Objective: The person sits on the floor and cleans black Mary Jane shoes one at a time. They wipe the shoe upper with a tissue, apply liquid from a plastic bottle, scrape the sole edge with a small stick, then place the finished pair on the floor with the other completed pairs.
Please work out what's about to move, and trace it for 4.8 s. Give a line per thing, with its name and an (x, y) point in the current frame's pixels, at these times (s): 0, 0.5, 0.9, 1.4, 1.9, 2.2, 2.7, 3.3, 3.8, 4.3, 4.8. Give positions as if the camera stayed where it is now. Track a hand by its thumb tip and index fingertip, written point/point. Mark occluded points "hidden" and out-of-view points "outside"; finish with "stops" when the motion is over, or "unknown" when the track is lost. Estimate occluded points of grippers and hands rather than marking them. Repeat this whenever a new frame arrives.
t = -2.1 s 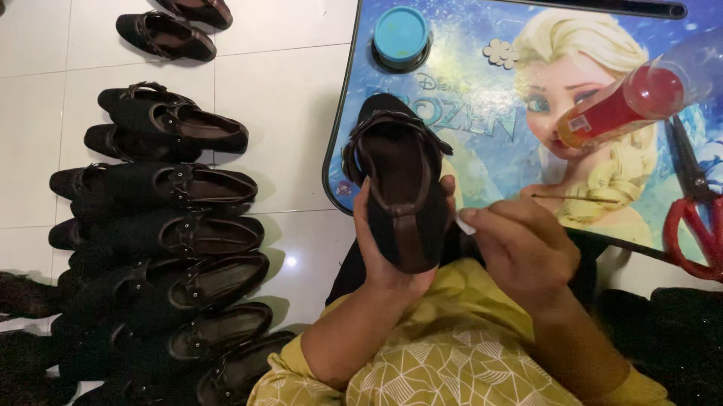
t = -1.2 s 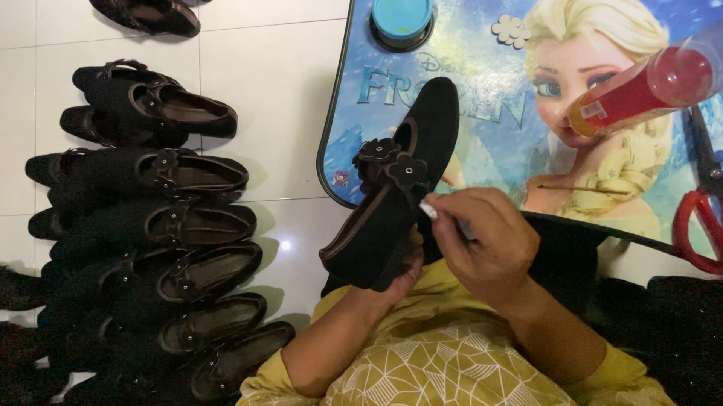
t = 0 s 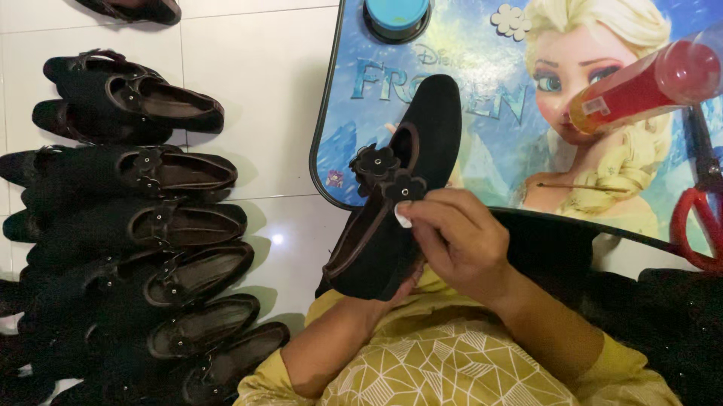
black Mary Jane shoe with flower strap: (395, 189) (398, 189) (398, 190) (393, 187) (396, 188) (409, 187) (460, 188) (427, 171) (210, 293) (205, 289) (235, 288)
white tissue: (403, 215) (440, 228) (419, 259) (444, 247) (474, 251) (460, 249) (495, 299) (496, 300) (455, 238) (448, 243) (420, 248)
left hand: (396, 221)/(400, 222) (393, 222)/(398, 225) (396, 225)/(403, 228) (387, 221)/(394, 225) (384, 221)/(393, 222) (394, 205)/(420, 198) (416, 232)/(453, 220) (430, 259)/(396, 188) (264, 273)/(248, 269) (241, 260)/(203, 293) (261, 273)/(225, 271)
right hand: (422, 211)/(416, 202) (447, 230)/(441, 216) (435, 261)/(423, 249) (451, 247)/(447, 237) (477, 249)/(474, 242) (465, 248)/(464, 239) (503, 293)/(500, 280) (502, 289)/(494, 281) (454, 236)/(453, 235) (448, 243)/(444, 238) (421, 247)/(414, 240)

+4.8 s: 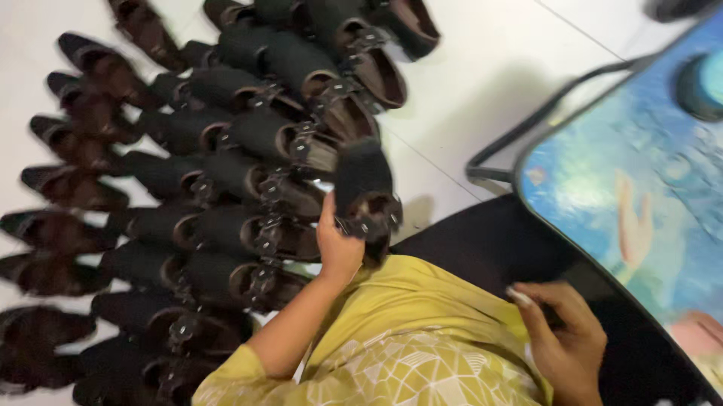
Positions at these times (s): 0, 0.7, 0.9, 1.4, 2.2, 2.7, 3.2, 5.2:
black Mary Jane shoe with flower strap: (365, 203) (465, 260) (449, 263) (222, 300) (227, 350) (224, 352) (224, 352) hidden
white tissue: (520, 298) (516, 234) (605, 210) (568, 205) (572, 184) (569, 191) (574, 194) hidden
left hand: (369, 207)/(343, 183) (435, 258)/(434, 215) (426, 263)/(423, 219) (256, 297)/(199, 301) (245, 339)/(203, 343) (265, 341)/(198, 364) (174, 253)/(178, 260) outside
right hand: (520, 297)/(520, 287) (556, 220)/(550, 235) (607, 210)/(604, 214) (558, 140)/(554, 140) (573, 152)/(566, 160) (578, 146)/(570, 159) (581, 156)/(576, 145) (609, 272)/(596, 260)

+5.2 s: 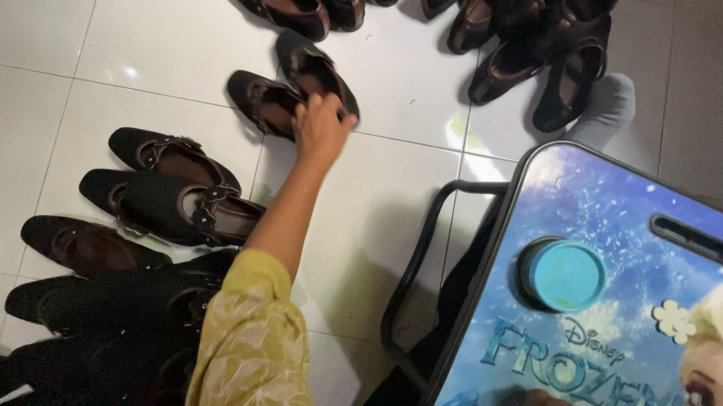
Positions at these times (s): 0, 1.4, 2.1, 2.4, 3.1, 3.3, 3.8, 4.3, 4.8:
black Mary Jane shoe with flower strap: (316, 77) (375, 267) outside outside (717, 321) outside outside outside outside
black Mary Jane shoe with flower strap: (267, 105) (337, 243) outside (714, 244) (681, 268) stops
left hand: (361, 113)/(342, 100) (361, 267)/(344, 254) outside (693, 303)/(713, 276) (687, 385)/(692, 361) outside outside outside outside
right hand: (557, 404)/(540, 390) outside outside outside outside outside outside outside outside

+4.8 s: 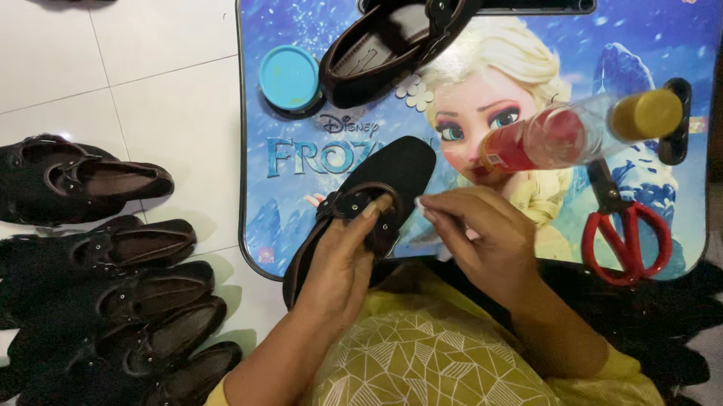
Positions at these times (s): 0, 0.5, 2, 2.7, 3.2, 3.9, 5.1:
black Mary Jane shoe with flower strap: (361, 217) (361, 219) (374, 246) (386, 243) (350, 249) (337, 211) (332, 211)
white tissue: (421, 205) (403, 201) (407, 211) (413, 213) (492, 214) (460, 198) (440, 195)
left hand: (368, 212)/(382, 196) (376, 205)/(388, 197) (419, 241)/(377, 196) (426, 247)/(406, 209) (318, 258)/(337, 218) (348, 188)/(364, 184) (358, 219)/(357, 185)
right hand: (430, 212)/(431, 198) (413, 200)/(412, 192) (418, 218)/(416, 207) (419, 214)/(417, 207) (484, 210)/(491, 209) (473, 188)/(476, 168) (466, 198)/(469, 172)

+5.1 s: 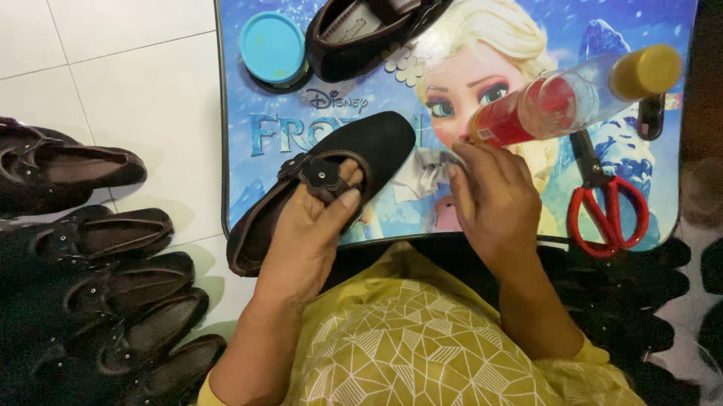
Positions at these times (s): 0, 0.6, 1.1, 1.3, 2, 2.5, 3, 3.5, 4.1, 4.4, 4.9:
black Mary Jane shoe with flower strap: (322, 189) (321, 181) (331, 180) (320, 180) (323, 178) (318, 179) (320, 178) (331, 192) (359, 201) (370, 197) (378, 200)
white tissue: (432, 173) (503, 230) (407, 230) (379, 224) (317, 251) (325, 212) (340, 196) (665, 163) (654, 114) hidden hidden
plastic bottle with red label and yellow cap: (567, 101) (567, 101) (567, 101) (567, 101) (567, 101) (567, 101) (567, 101) (567, 101) (549, 103) (584, 108) (610, 96)
left hand: (349, 196)/(346, 163) (296, 266)/(285, 211) (318, 266)/(245, 202) (308, 262)/(279, 205) (248, 247)/(296, 221) (240, 240)/(297, 229) (241, 237)/(297, 223) (237, 255)/(320, 224) (298, 241)/(344, 231) (306, 245)/(361, 228) (345, 291)/(347, 220)
right hand: (457, 174)/(460, 148) (545, 211)/(522, 207) (403, 224)/(395, 207) (380, 219)/(372, 207) (343, 265)/(312, 248) (354, 227)/(323, 213) (361, 213)/(336, 199) (648, 148)/(658, 147) (602, 86)/(651, 64) (662, 116)/(671, 104) (659, 139)/(644, 130)

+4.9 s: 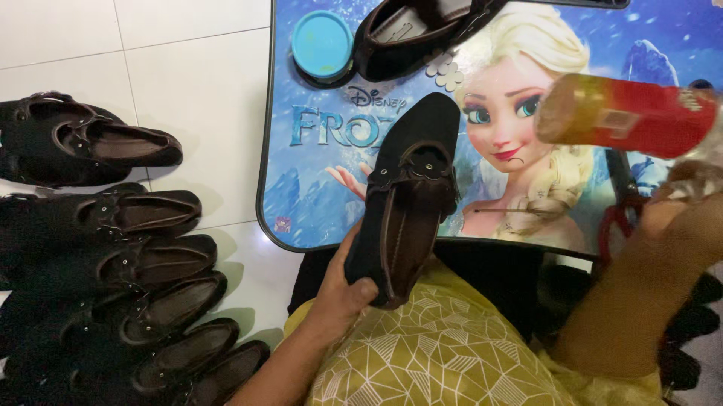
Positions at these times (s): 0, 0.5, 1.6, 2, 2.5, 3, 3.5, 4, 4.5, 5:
black Mary Jane shoe with flower strap: (407, 201) (418, 207) (432, 196) (433, 196) (429, 195) (415, 194) (390, 183) (403, 191) (414, 193) (424, 189)
white tissue: hidden hidden (419, 284) (418, 279) (422, 309) (459, 270) (450, 261) (442, 252) (437, 236) (460, 273)
plastic bottle with red label and yellow cap: (650, 118) (594, 99) (583, 91) stops
left hand: (370, 285)/(372, 219) (420, 336)/(389, 210) (420, 315)/(395, 204) (420, 316)/(397, 204) (423, 315)/(391, 201) (429, 317)/(375, 200) (393, 305)/(373, 216) (424, 308)/(383, 204) (433, 306)/(382, 196) (435, 302)/(385, 196)
right hand: (701, 164)/(685, 155) (670, 155)/(661, 138) (441, 288)/(426, 271) (433, 291)/(420, 278) (440, 309)/(426, 298) (465, 259)/(460, 244) (390, 212)/(387, 205) (447, 243)/(439, 230) (440, 239)/(430, 228) (474, 287)/(459, 272)

